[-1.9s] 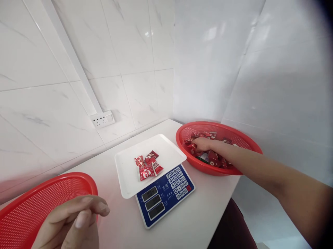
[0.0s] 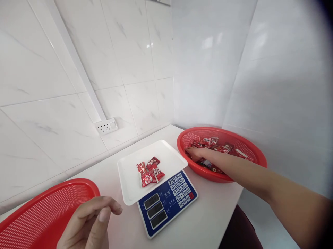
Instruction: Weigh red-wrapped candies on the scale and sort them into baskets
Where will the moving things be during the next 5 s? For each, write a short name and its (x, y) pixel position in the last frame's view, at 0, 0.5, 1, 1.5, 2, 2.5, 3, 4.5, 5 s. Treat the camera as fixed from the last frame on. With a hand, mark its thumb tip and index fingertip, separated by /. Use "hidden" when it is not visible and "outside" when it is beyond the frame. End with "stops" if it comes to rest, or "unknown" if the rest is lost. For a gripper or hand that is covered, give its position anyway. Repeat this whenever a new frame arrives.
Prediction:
large dark red packet with gold lettering: hidden hidden hidden (164, 158) (191, 191) (180, 215) (164, 201) hidden hidden
long red candy packet: hidden hidden (185, 142) (163, 168) stops
left hand: (105, 209)/(106, 201) (105, 204)/(105, 198) (106, 207)/(105, 204) (82, 224)/(84, 219) (72, 227)/(75, 221) (180, 221)/(168, 227) (151, 197)/(142, 206) (120, 190)/(118, 185) (122, 189)/(121, 184)

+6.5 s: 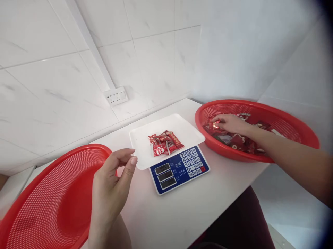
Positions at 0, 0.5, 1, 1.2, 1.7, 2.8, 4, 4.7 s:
red KitKat packet: (160, 149) (160, 149) (160, 149) (160, 149) (160, 149) (160, 149) (152, 148) hidden
shiny dark red packet: (214, 127) (204, 114) (176, 124) (189, 120) hidden hidden hidden hidden
left hand: (134, 157)/(131, 151) (129, 161)/(129, 155) (129, 162)/(129, 156) (128, 161)/(128, 155) (135, 159)/(135, 154) (155, 195)/(152, 186) (157, 145)/(153, 139) (103, 178)/(97, 167)
right hand: (216, 124)/(212, 122) (205, 119)/(203, 109) (176, 127)/(173, 119) (189, 122)/(187, 113) (180, 140)/(176, 130) (192, 199)/(191, 206) (196, 199)/(189, 199) (173, 154)/(169, 141)

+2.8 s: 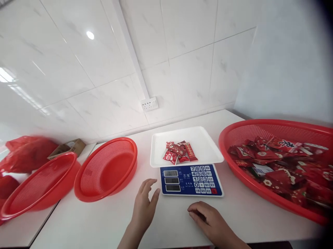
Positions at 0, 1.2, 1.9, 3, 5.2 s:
red KitKat packet: (170, 157) (167, 152) hidden hidden (120, 176)
left hand: (156, 188)/(157, 181) (171, 151)/(170, 145) (127, 162)/(126, 153) (128, 171)/(125, 161) (160, 162)/(159, 149)
right hand: (190, 210)/(188, 215) (194, 211)/(189, 210) (180, 162)/(181, 150) (173, 153)/(174, 144) (268, 178)/(251, 167)

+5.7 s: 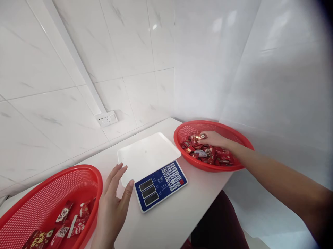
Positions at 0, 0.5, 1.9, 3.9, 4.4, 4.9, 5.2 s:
dark red packet with gold print: (198, 138) hidden (152, 154) stops
dark red candy with white emblem: hidden hidden hidden hidden hidden (187, 144) (171, 151)
handful of red-wrapped candies: hidden hidden hidden hidden hidden (195, 142) (177, 197)
left hand: (132, 180)/(126, 167) (130, 180)/(126, 168) (115, 184)/(112, 171) (119, 183)/(115, 170) (115, 187)/(112, 173) (136, 188)/(135, 172) (171, 198)/(174, 187)

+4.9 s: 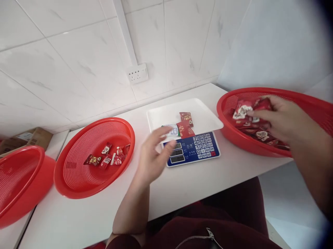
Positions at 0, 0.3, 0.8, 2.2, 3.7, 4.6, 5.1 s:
bright red square packet: (185, 129) (185, 129) (185, 129) (185, 129) (185, 129) (188, 126) (174, 115)
dark red candy with white emblem: (241, 111) (205, 119) (174, 125) (108, 154) stops
handful of red-wrapped candies: (259, 109) (215, 163) (206, 175) (202, 179) (208, 175) stops
left hand: (175, 144)/(174, 128) (209, 162)/(213, 154) (176, 121)/(175, 116) (198, 184)/(197, 170) (176, 123)/(172, 122) (194, 126)/(187, 114) (179, 117)/(175, 110)
right hand: (240, 114)/(245, 107) (208, 167)/(206, 158) (199, 176)/(199, 169) (204, 187)/(192, 171) (213, 175)/(199, 165) stops

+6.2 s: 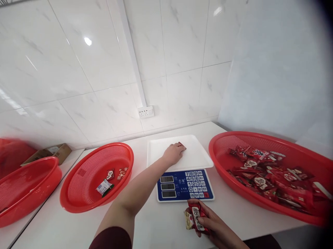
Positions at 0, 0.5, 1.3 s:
dark red packet with gold print: (181, 146) (161, 155) (101, 182)
handful of red-wrapped candies: (195, 216) (190, 203) (171, 153)
left hand: (181, 152)/(186, 149) (120, 163)/(120, 156) (138, 163)/(140, 155)
right hand: (197, 217)/(187, 202) (188, 200)/(183, 187) (175, 152)/(180, 143)

